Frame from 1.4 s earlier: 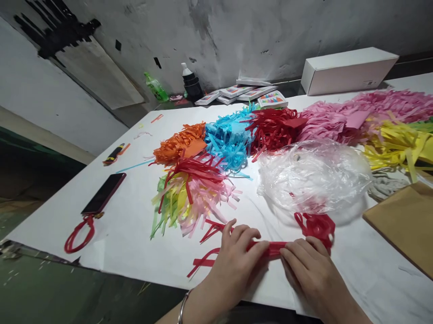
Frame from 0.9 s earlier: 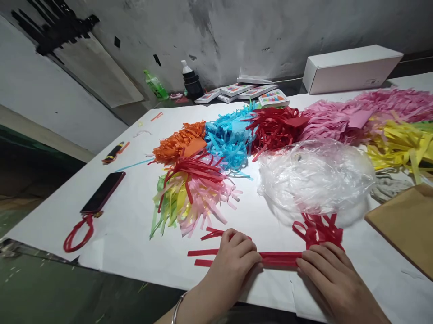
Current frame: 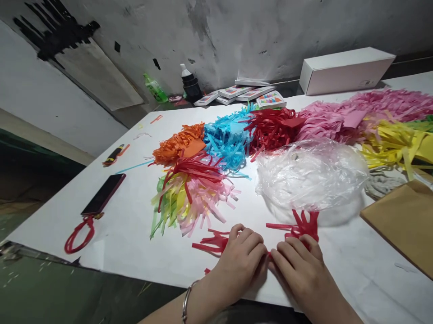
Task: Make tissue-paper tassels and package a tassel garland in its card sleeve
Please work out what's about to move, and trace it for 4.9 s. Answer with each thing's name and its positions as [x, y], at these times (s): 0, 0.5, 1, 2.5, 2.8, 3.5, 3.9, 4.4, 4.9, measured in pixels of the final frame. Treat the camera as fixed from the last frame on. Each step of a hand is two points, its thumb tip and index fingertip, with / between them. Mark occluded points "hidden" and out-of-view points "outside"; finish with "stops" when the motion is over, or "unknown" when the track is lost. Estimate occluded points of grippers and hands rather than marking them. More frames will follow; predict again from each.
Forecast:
red fringed tissue-paper tassel: [269, 257] [276, 260] [277, 258] [299, 240] [303, 218] [292, 213] [293, 215] [298, 215] [308, 203]
clear plastic bag: [311, 178] [311, 178] [311, 178] [311, 178] [311, 178] [305, 175] [306, 175] [305, 171] [301, 170]
left hand: [266, 250]/[265, 256] [259, 252]/[263, 260] [261, 247]/[262, 255] [303, 247]/[303, 249] [292, 195]/[298, 188] [267, 173]/[272, 178] [265, 170]/[270, 173] [272, 171]/[279, 172] [285, 195]/[286, 197]
right hand: [276, 257]/[271, 255] [301, 268]/[286, 262] [297, 257]/[292, 261] unknown

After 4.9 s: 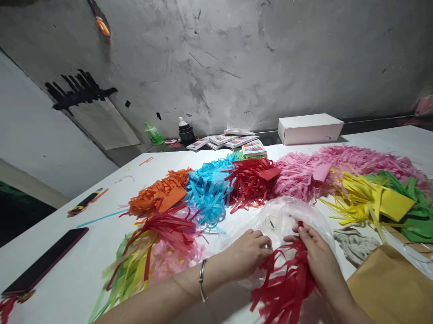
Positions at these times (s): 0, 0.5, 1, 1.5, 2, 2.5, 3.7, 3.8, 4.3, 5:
red fringed tissue-paper tassel: [288, 279] [286, 263] [277, 269] [279, 288] [287, 284] [284, 295] [286, 261] [285, 262] [281, 265] [292, 277]
clear plastic bag: [281, 229] [285, 225] [290, 230] [285, 241] [285, 241] [285, 241] [289, 229] [287, 229] [281, 232] [280, 238]
left hand: [266, 262]/[268, 264] [270, 237]/[273, 240] [269, 229]/[272, 232] [266, 251]/[263, 244] [282, 257]/[281, 258] [315, 254]/[328, 247] [274, 223]/[276, 224] [276, 222]/[276, 218] [259, 222]/[268, 217] [266, 222]/[264, 226]
right hand: [296, 225]/[293, 228] [301, 222]/[298, 225] [286, 235]/[280, 239] [293, 254]/[283, 256] [293, 248]/[292, 253] [282, 243]/[285, 236] [298, 229]/[293, 235] [297, 230]/[292, 236] [295, 238]/[290, 246] [301, 246]/[293, 252]

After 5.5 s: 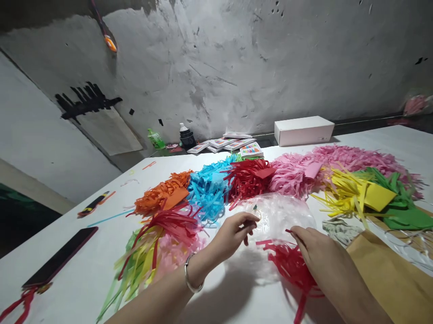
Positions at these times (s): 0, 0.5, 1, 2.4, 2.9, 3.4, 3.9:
red fringed tissue-paper tassel: [292, 267] [266, 285] [264, 286] [258, 303] [257, 310] [255, 310] [236, 312]
left hand: [259, 228]/[259, 225] [254, 271]/[244, 252] [246, 284]/[244, 266] [245, 295]/[249, 276] [243, 293]/[250, 278] [243, 282]/[245, 288] [236, 280]/[238, 284]
right hand: [301, 237]/[289, 235] [260, 270]/[260, 287] [259, 287]/[263, 304] [252, 289]/[257, 306] [250, 288]/[256, 306] [249, 286]/[249, 295] [243, 288]/[243, 299]

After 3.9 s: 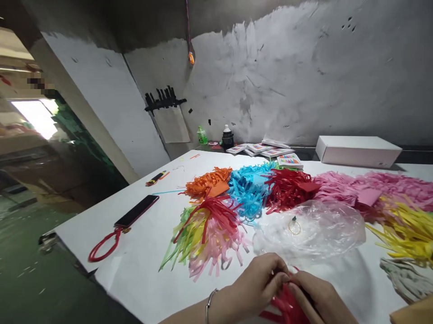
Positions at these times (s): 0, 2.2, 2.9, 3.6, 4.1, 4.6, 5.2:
red fringed tissue-paper tassel: [286, 304] [196, 263] stops
blue fringed tissue-paper tassel: hidden [297, 261] [302, 311] outside outside outside outside
left hand: [284, 276]/[286, 281] [231, 227]/[239, 207] outside/[292, 316] outside outside outside outside
right hand: [292, 286]/[290, 297] [304, 262]/[302, 263] outside/[313, 321] outside outside [336, 317]/[335, 291] outside/[335, 321]

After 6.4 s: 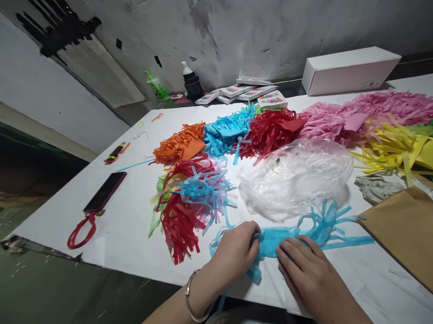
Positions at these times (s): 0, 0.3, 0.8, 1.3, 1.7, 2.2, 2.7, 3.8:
blue fringed tissue-paper tassel: [272, 241] [267, 242] [268, 240] [271, 243] [270, 240] [263, 246] [267, 246] [267, 246]
left hand: [252, 241]/[259, 238] [220, 225]/[234, 214] [242, 229]/[249, 223] [257, 245]/[260, 250] [255, 232]/[253, 239] [257, 242]/[261, 248] [249, 246]/[251, 251] [257, 245]/[257, 251]
right hand: [288, 259]/[275, 253] [290, 257]/[277, 254] [291, 254]/[282, 251] [291, 253]/[284, 255] [286, 233]/[282, 233] [272, 249]/[267, 255] [287, 238]/[287, 249] [282, 243]/[279, 252]

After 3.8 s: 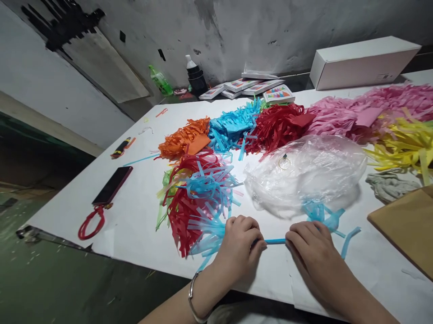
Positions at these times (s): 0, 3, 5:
blue fringed tissue-paper tassel: [274, 241] [290, 220] [201, 198]
left hand: [263, 241]/[263, 246] [287, 184]/[281, 187] [164, 160]/[179, 156]
right hand: [290, 238]/[286, 247] [303, 203]/[293, 210] [215, 190]/[208, 184]

